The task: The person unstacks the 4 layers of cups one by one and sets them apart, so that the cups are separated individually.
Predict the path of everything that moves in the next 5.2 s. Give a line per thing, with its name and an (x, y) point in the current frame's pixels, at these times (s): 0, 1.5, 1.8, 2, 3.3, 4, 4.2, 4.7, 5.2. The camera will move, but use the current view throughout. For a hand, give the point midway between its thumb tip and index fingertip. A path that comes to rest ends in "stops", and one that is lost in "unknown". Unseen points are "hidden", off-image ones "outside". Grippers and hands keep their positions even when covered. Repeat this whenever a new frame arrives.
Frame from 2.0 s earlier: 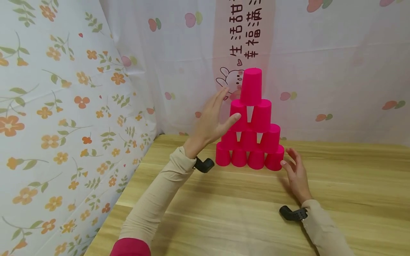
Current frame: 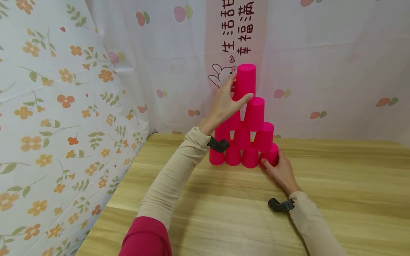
pink plastic cup: (245, 82) (198, 85) (185, 99) (183, 103) (171, 139) (166, 146) stops
left hand: (247, 83) (201, 86) (188, 99) (186, 104) (173, 141) (168, 148) (168, 148) (164, 144) (157, 128)

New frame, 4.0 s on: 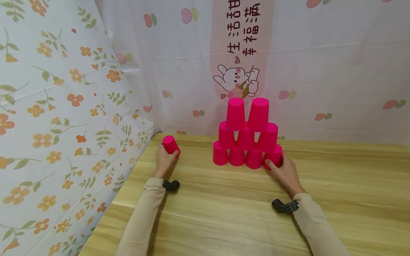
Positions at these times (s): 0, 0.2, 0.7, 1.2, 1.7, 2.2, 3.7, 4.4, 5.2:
pink plastic cup: (236, 114) (236, 114) (236, 114) (236, 114) (236, 114) (236, 112) (186, 127) (185, 145) (181, 146)
left hand: (172, 147) (172, 147) (169, 144) (163, 127) (199, 108) (235, 107) (184, 125) (184, 141) (181, 145)

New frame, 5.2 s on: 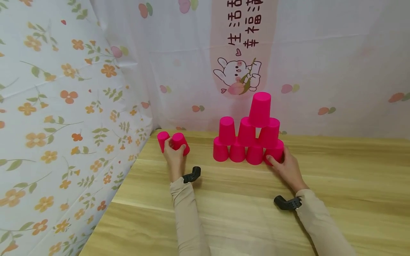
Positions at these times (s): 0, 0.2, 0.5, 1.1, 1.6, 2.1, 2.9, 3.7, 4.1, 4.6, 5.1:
pink plastic cup: (260, 110) (260, 110) (260, 110) (260, 110) (260, 110) (260, 110) (259, 109) (260, 109) (259, 106) (244, 103) (212, 105)
left hand: (180, 141) (179, 142) (178, 143) (173, 146) (197, 123) (224, 115) (261, 109) (264, 108) (262, 106) (246, 102) (214, 106)

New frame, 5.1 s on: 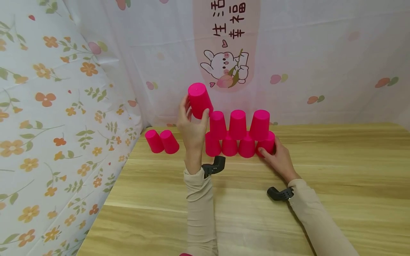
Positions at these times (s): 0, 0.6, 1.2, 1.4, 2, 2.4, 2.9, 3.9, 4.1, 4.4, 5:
pink plastic cup: (201, 100) (183, 110) (183, 120) (182, 123) (183, 127) (184, 131) (182, 135) (183, 140) (183, 141) (180, 141) (180, 141)
left hand: (201, 102) (183, 110) (182, 120) (182, 122) (184, 126) (185, 130) (182, 134) (182, 137) (181, 133) (185, 123) (213, 117)

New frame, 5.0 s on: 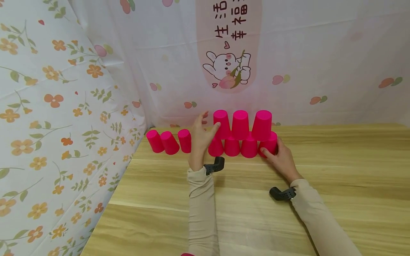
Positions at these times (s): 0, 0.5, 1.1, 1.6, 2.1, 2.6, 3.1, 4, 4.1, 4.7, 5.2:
pink plastic cup: (222, 124) (221, 124) (211, 121) (195, 125) (198, 133) (194, 133) (197, 134) (197, 141) stops
left hand: (215, 118) (222, 121) (211, 117) (194, 121) (198, 128) (194, 129) (197, 129) (197, 135) (197, 135) (195, 132) (203, 119)

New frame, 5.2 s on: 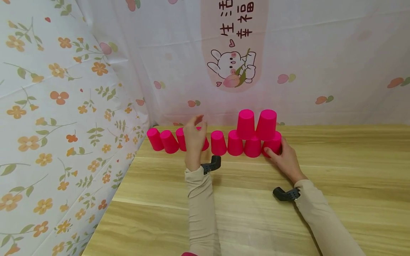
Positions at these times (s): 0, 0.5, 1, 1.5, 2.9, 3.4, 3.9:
pink plastic cup: (246, 124) (246, 124) (246, 124) (244, 123) (155, 135) (151, 150) (159, 152)
left hand: (207, 118) (237, 116) (247, 120) (245, 120) (155, 134) (149, 149) (158, 151)

